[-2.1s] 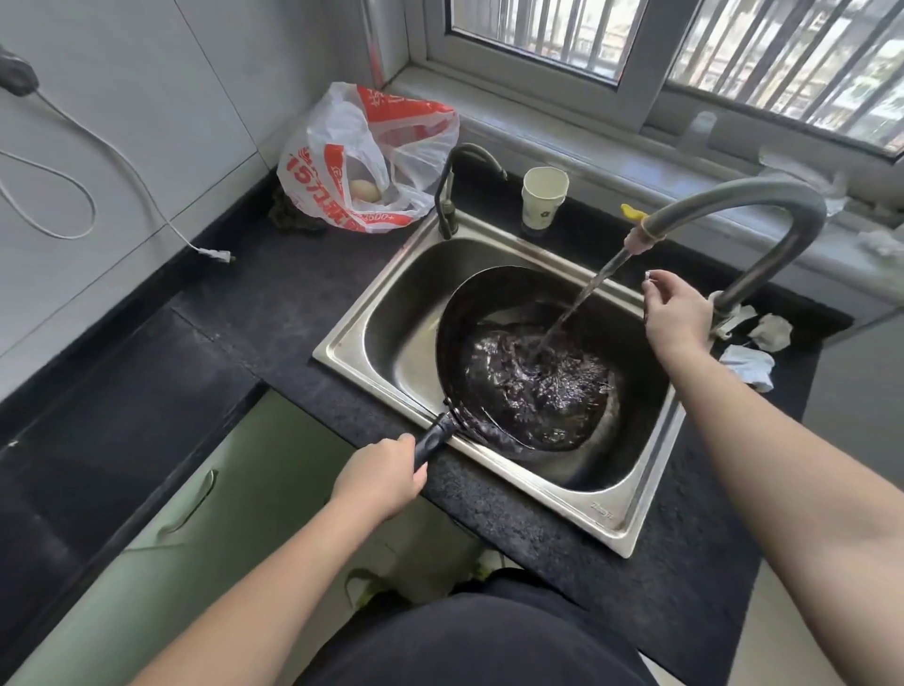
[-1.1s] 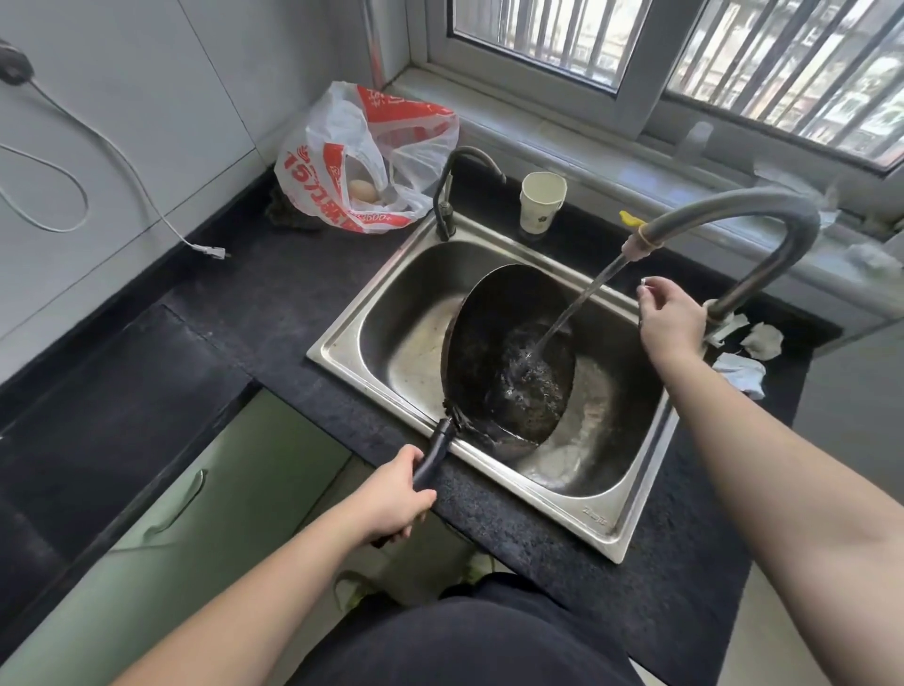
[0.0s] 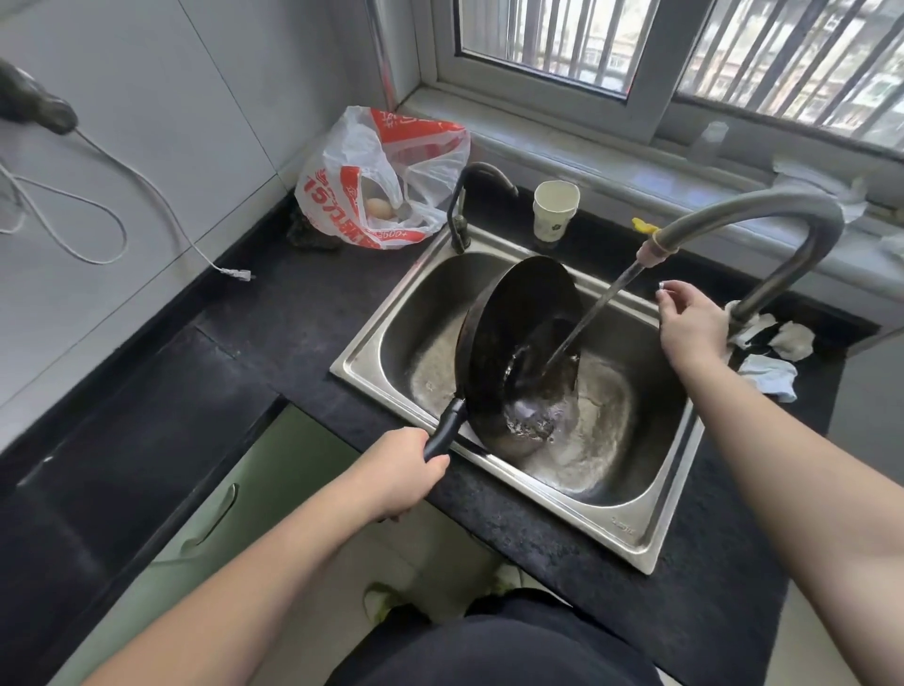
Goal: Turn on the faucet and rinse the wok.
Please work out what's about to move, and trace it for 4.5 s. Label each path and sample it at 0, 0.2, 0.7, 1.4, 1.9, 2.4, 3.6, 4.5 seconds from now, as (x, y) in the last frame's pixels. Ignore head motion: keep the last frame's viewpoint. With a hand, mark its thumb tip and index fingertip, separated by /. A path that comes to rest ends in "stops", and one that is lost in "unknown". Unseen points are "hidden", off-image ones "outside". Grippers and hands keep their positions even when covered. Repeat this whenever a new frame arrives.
black wok: (518, 356) (526, 348) (520, 354) (520, 357) (521, 349) (553, 383) (584, 361) (565, 341)
left hand: (444, 453)/(422, 467) (432, 446)/(407, 460) (421, 417)/(404, 405) (438, 436)/(429, 442) (439, 418)/(429, 438) (466, 373)/(455, 356) (521, 349)/(511, 330) (528, 303)/(514, 308)

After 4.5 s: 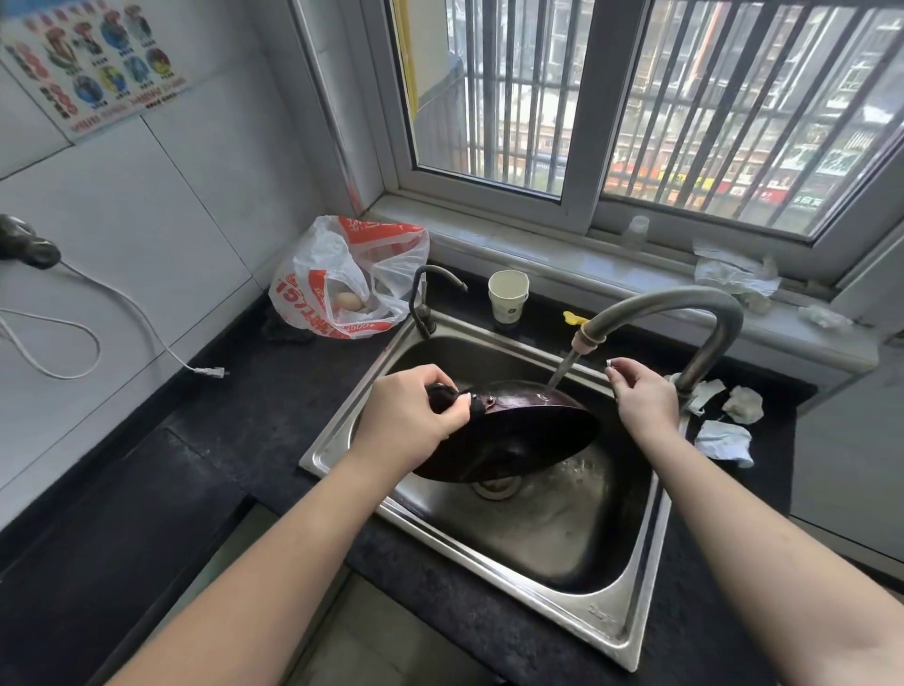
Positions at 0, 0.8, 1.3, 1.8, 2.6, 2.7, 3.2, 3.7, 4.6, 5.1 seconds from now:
black wok: (508, 431) (560, 451) (573, 450) (583, 446) (577, 454) (577, 456) (567, 455) (552, 454) (508, 466) (509, 457)
left hand: (471, 397)/(459, 403) (515, 427)/(505, 407) (530, 416)/(524, 397) (539, 395)/(532, 379) (518, 431)/(521, 412) (518, 433)/(523, 413) (507, 430)/(509, 412) (482, 430)/(481, 415) (400, 475)/(386, 451) (407, 497)/(396, 492)

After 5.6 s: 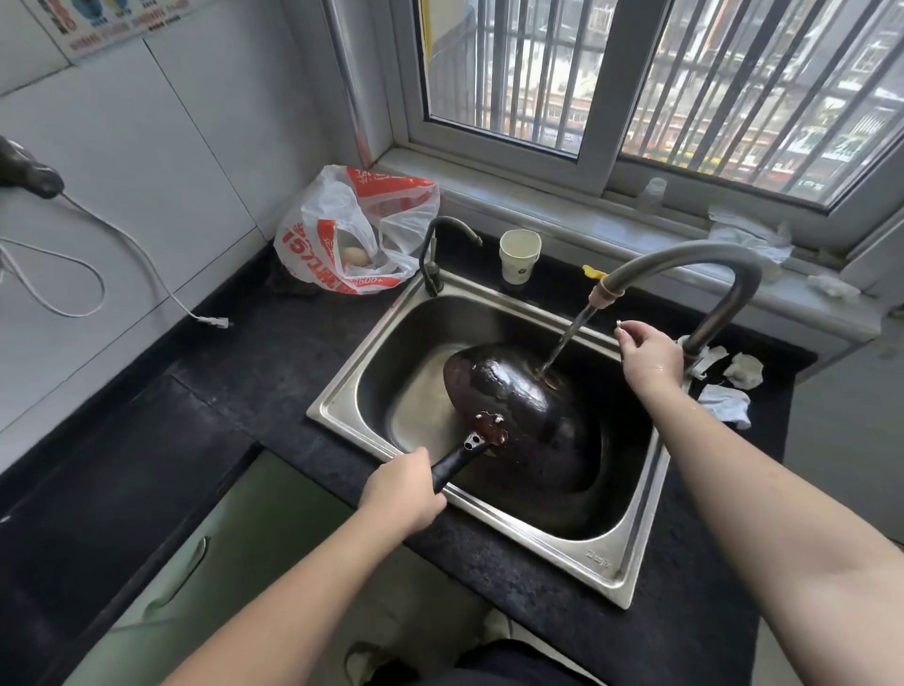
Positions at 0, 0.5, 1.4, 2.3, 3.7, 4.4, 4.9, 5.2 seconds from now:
black wok: (523, 416) (529, 400) (544, 382) (545, 374) (499, 440) stops
left hand: (438, 490)/(426, 474) (458, 462)/(448, 464) (481, 412)/(464, 427) (503, 396)/(474, 414) (409, 541)/(394, 547) (414, 541)/(401, 542) (417, 540)/(393, 545) (415, 543)/(392, 547)

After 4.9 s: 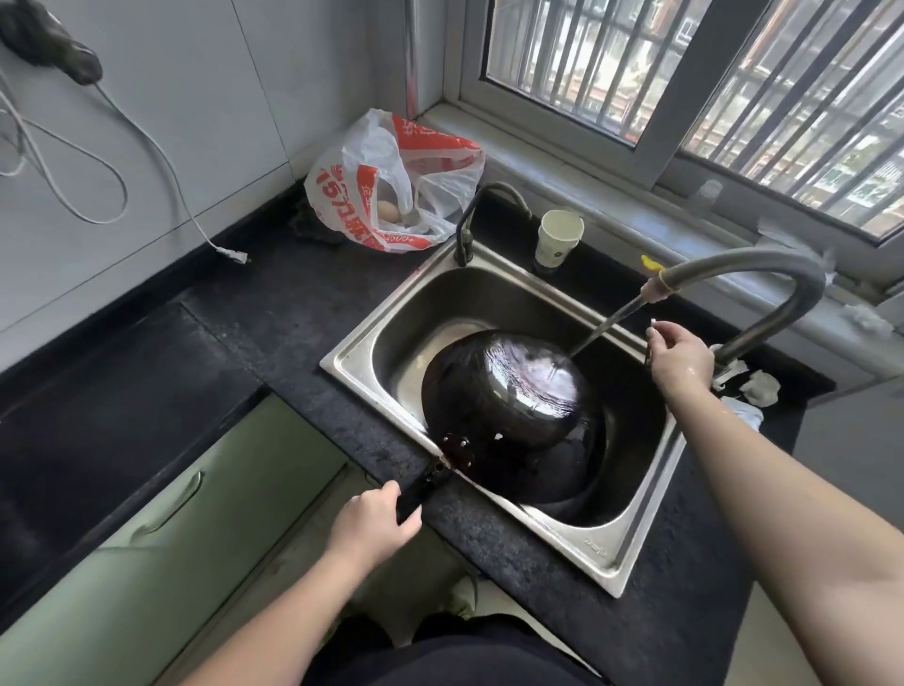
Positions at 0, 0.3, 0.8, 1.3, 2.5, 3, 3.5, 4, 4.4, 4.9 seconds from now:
black wok: (511, 414) (513, 414) (513, 414) (512, 416) (542, 397) (543, 400) (552, 400) (543, 396) (539, 385) (535, 368)
left hand: (421, 505)/(395, 506) (419, 507)/(395, 508) (419, 503)/(393, 504) (418, 501)/(398, 493) (432, 453)/(416, 443) (438, 446)/(425, 438) (442, 435)/(440, 430) (457, 412)/(446, 404) (458, 429)/(435, 433) (454, 430)/(437, 443)

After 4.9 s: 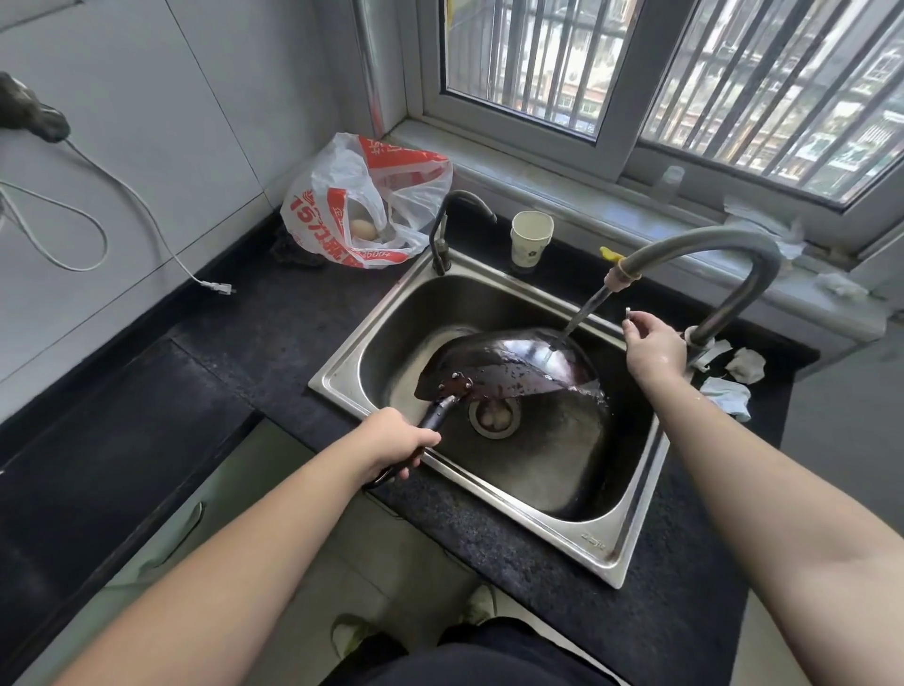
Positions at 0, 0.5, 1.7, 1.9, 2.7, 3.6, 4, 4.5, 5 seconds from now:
black wok: (511, 368) (506, 356) (482, 368) (485, 365) (501, 388) (493, 393) (493, 393) (499, 391) (499, 386)
left hand: (438, 436)/(422, 450) (432, 449)/(418, 449) (404, 432)/(381, 452) (395, 435)/(378, 449) (428, 497)/(420, 497) (438, 487)/(421, 491) (426, 474)/(415, 475) (417, 491)/(396, 497) (412, 507)/(390, 514)
right hand: (626, 320)/(627, 316) (628, 320)/(629, 316) (626, 321)/(627, 316) (627, 322)/(628, 316) (627, 323)/(628, 316) (622, 318)/(627, 314) (622, 316)/(628, 314) (628, 317)/(631, 312) (652, 311)/(656, 310)

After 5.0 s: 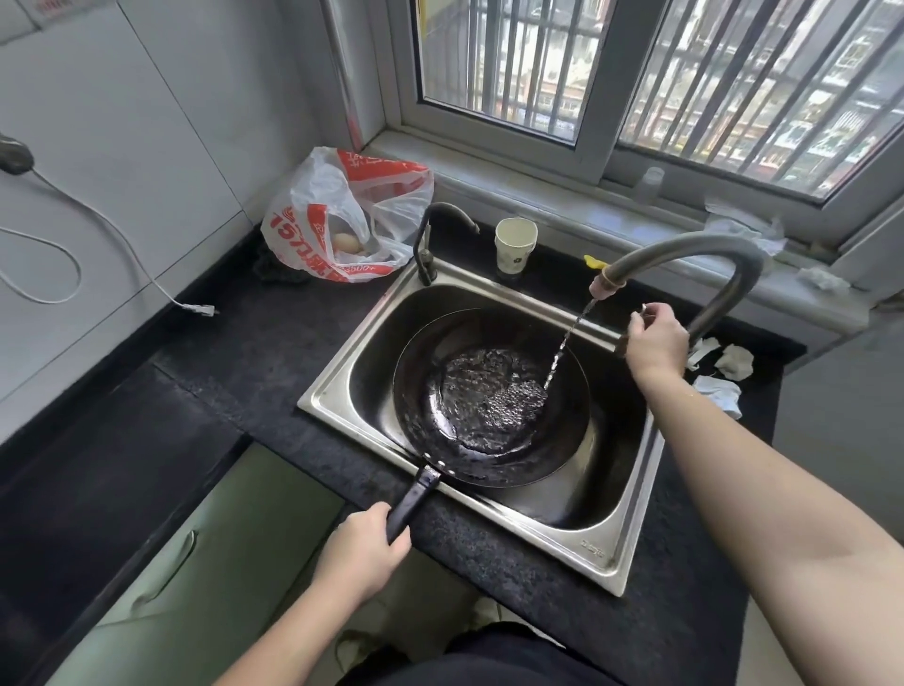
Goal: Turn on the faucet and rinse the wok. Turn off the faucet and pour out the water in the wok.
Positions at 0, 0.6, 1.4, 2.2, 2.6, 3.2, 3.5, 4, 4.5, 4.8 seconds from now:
black wok: (490, 397) (487, 401) (473, 402) (464, 394) (453, 395) (466, 387) (480, 394) (476, 389) (468, 403) (451, 395)
left hand: (408, 526)/(385, 535) (401, 534)/(386, 531) (397, 547)/(392, 533) (392, 543)/(399, 523) (383, 525)/(399, 528) (383, 530)/(397, 523) (385, 529)/(395, 531) (383, 522)/(391, 516) (386, 516)/(394, 508) (376, 518)/(381, 516)
right hand: (639, 314)/(643, 312) (486, 459)/(488, 488) (407, 477)/(392, 503) (402, 488)/(391, 507) (407, 482)/(390, 502) (408, 481)/(394, 499) (410, 482)/(395, 500) (408, 475)/(394, 492) (411, 476)/(393, 494) (394, 473)/(381, 491)

